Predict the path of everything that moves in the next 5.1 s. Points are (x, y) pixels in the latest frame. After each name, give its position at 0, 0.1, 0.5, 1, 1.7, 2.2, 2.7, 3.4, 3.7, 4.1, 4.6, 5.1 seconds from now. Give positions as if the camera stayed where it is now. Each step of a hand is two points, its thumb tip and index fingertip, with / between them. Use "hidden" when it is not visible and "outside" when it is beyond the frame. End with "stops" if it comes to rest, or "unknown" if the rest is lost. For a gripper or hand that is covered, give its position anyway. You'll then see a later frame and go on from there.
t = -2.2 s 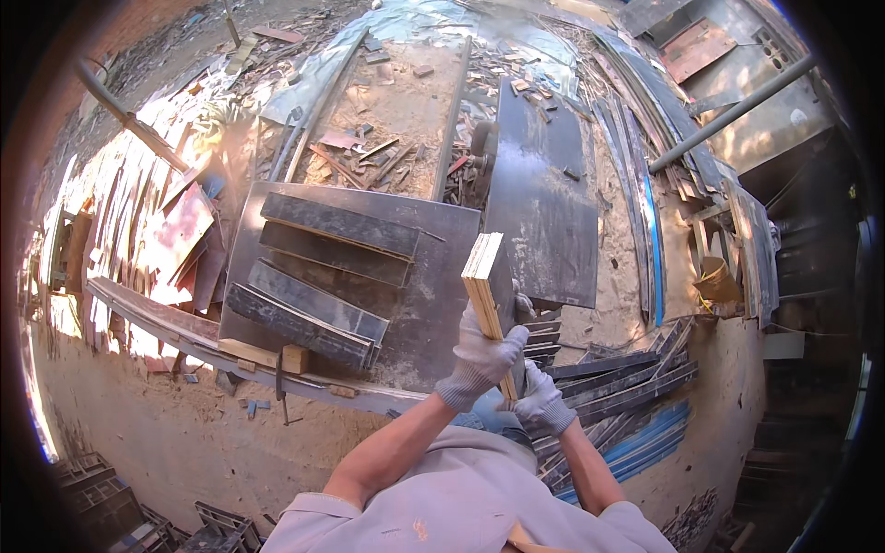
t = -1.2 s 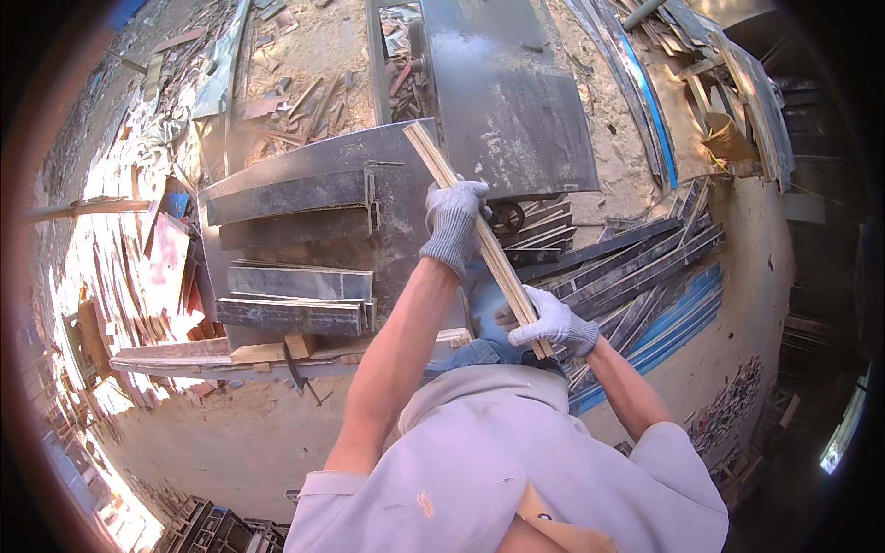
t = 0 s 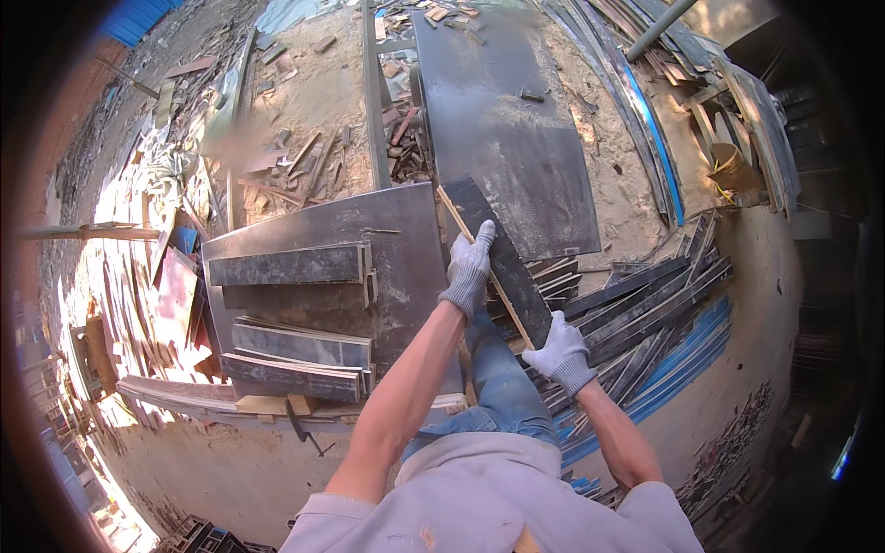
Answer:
bundle of dark plywood strips: (501, 263) (499, 252) (495, 222) (488, 210) (508, 229) (497, 231) (499, 217) (485, 207) (456, 262) (291, 340) (300, 337) (300, 337)
left hand: (486, 221)/(483, 238) (485, 212)/(481, 230) (474, 184)/(479, 201) (467, 191)/(471, 187) (457, 183)/(496, 192) (482, 195)/(486, 208) (487, 187)/(486, 204) (483, 167)/(477, 188) (449, 240)/(446, 247) (314, 371)/(304, 389) (308, 368)/(279, 378) (313, 294)/(315, 302)
right hand: (528, 350)/(553, 322) (530, 335)/(554, 309) (528, 291)/(549, 269) (522, 281)/(545, 258) (530, 312)/(520, 298) (518, 308)/(554, 258) (530, 288)/(553, 263) (512, 281)/(538, 256) (518, 335)/(530, 286) (358, 354)/(349, 314) (367, 314)/(373, 295) (376, 310)/(381, 292)

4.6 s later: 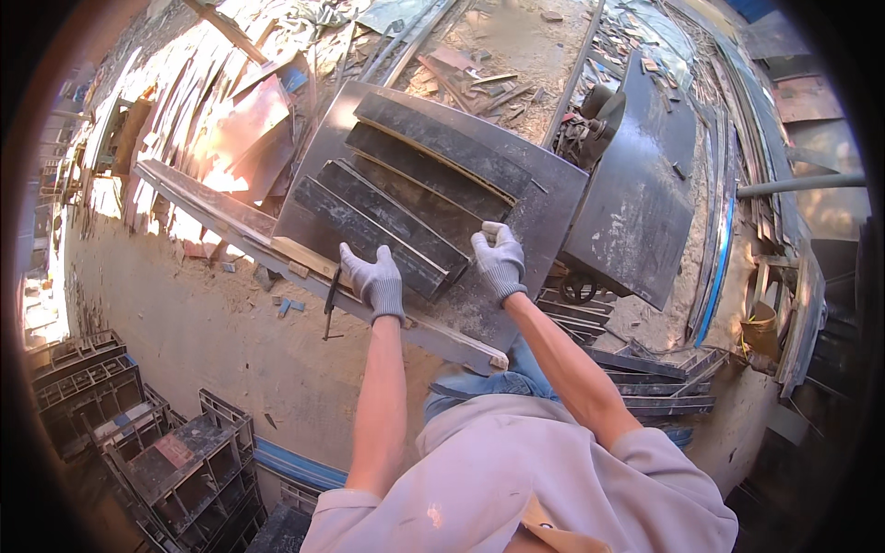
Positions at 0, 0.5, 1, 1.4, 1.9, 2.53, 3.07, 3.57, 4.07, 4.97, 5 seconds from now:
bundle of dark plywood strips: (429, 169) (412, 180) (525, 236) (616, 292) (620, 274) (618, 246) (615, 223) (617, 214) (632, 254) (618, 227) (619, 228)
left hand: (384, 247)/(344, 239) (442, 187)/(432, 196) (560, 254)/(542, 225) (635, 315)/(639, 283) (638, 286)/(635, 256) (614, 224)/(599, 229) (600, 207)/(595, 210) (601, 197)/(598, 197) (614, 208)/(618, 224) (608, 199)/(604, 207) (608, 199)/(604, 207)
right hand: (474, 235)/(486, 224) (499, 234)/(502, 225) (533, 361)/(547, 320) (556, 378)/(577, 341) (567, 373)/(577, 341) (599, 319)/(619, 314) (608, 286)/(627, 285) (608, 277)/(626, 274) (626, 309)/(599, 297) (608, 298)/(629, 293) (608, 297)/(629, 293)

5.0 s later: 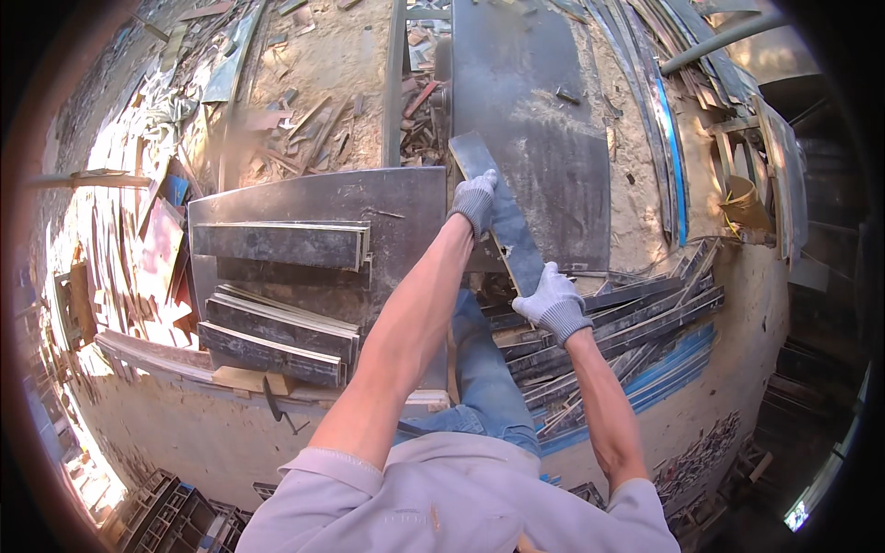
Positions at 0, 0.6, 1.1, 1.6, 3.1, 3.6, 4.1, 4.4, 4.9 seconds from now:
bundle of dark plywood strips: (502, 217) (509, 225) (457, 343) (387, 408) (273, 330) stops
bundle of dark plywood strips: (290, 275) (290, 275) (290, 275) (290, 275) (290, 275) (282, 277) (361, 380) (403, 401) (483, 387)
left hand: (486, 177)/(490, 185) (514, 179)/(486, 188) (472, 384)/(438, 359) (361, 458)/(314, 437) (305, 346)/(278, 348) (307, 349)/(277, 352) (314, 320)/(340, 311) (448, 343)/(414, 323) (527, 387)/(507, 348)
right hand: (522, 300)/(551, 277) (507, 314)/(523, 284) (479, 337)/(487, 305) (438, 359)/(440, 329) (371, 277)/(389, 254) (366, 291)/(364, 264) (478, 402)/(476, 388) (488, 424)/(519, 359) (492, 422)/(512, 374)

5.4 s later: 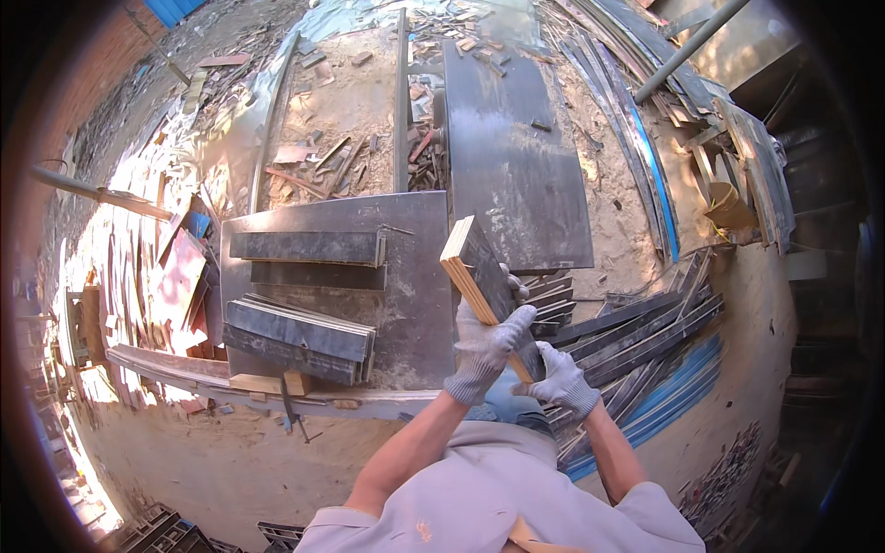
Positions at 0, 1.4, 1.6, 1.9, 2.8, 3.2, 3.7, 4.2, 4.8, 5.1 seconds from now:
bundle of dark plywood strips: (494, 297) (503, 247) (498, 234) (490, 220) (505, 217) (506, 243) (496, 220) (495, 213) (447, 286) (340, 350)
left hand: (530, 308)/(505, 273) (484, 225)/(486, 239) (478, 220)/(483, 227) (470, 212)/(473, 210) (458, 193)/(482, 203) (483, 211)/(492, 220) (477, 193)/(482, 212) (480, 191)/(482, 205) (427, 253)/(423, 252) (228, 351)/(212, 346)
right hand: (510, 393)/(526, 351) (523, 322)/(543, 304) (520, 300)/(540, 284) (513, 284)/(535, 269) (513, 296)/(509, 288) (521, 305)/(543, 279) (523, 290)/(543, 267) (518, 282)/(542, 260) (522, 347)/(525, 308) (448, 368)/(433, 325)

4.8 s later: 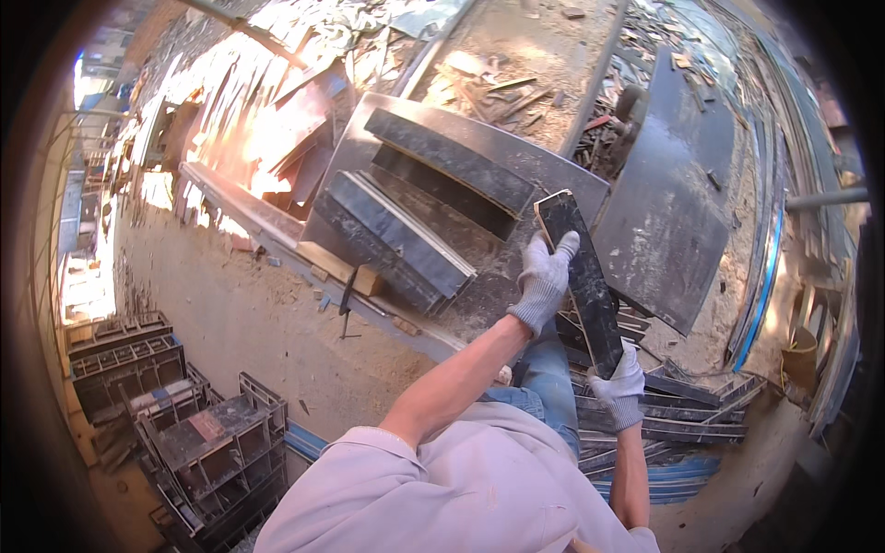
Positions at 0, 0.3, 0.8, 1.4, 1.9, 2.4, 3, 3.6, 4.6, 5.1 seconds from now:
bundle of dark plywood strips: (582, 283) (457, 274) (360, 255) (377, 251) stops
bundle of dark plywood strips: (442, 192) (442, 192) (442, 192) (442, 192) (439, 202) (494, 279) (576, 336) (582, 328) (610, 310) (630, 274)
left hand: (569, 235)/(564, 231) (317, 222)/(301, 209) (366, 241)/(356, 246) (365, 239)/(359, 241) (418, 244)/(383, 235) (489, 272)/(498, 278) (613, 320)/(603, 293) (616, 317)/(613, 284) (632, 285)/(638, 261) (629, 232)/(624, 245)
right hand: (594, 370)/(619, 337) (522, 350)/(535, 303) (409, 275)/(428, 241) (484, 252)/(514, 217) (490, 257)/(507, 224) (542, 348)/(545, 333) (563, 430)/(590, 392) (569, 424)/(597, 389) (564, 398)/(599, 373) (608, 349)/(634, 343)

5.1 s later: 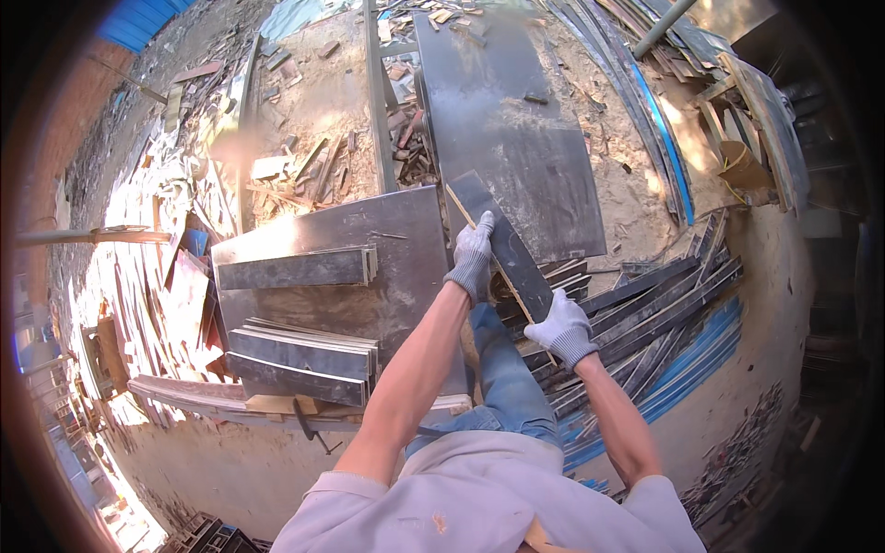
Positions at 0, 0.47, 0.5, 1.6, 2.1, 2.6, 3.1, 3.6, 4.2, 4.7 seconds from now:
bundle of dark plywood strips: (505, 253) (495, 216) (494, 214) (505, 240) (496, 231) (493, 220) (488, 205) (414, 316) (293, 354) (292, 349)
left hand: (485, 213)/(491, 225) (477, 188)/(479, 205) (477, 186)/(480, 203) (454, 194)/(498, 199) (480, 189)/(485, 199) (476, 181)/(481, 190) (475, 163)/(480, 180) (411, 296)/(398, 293) (319, 358)/(314, 368) (302, 358)/(278, 374)
right hand: (532, 328)/(556, 303) (528, 283)/(549, 263) (528, 282)/(549, 261) (532, 320)/(513, 310) (524, 307)/(556, 271) (526, 291)/(554, 265) (515, 285)/(544, 262) (503, 364)/(507, 322) (341, 351)/(341, 321) (356, 274)/(359, 239)

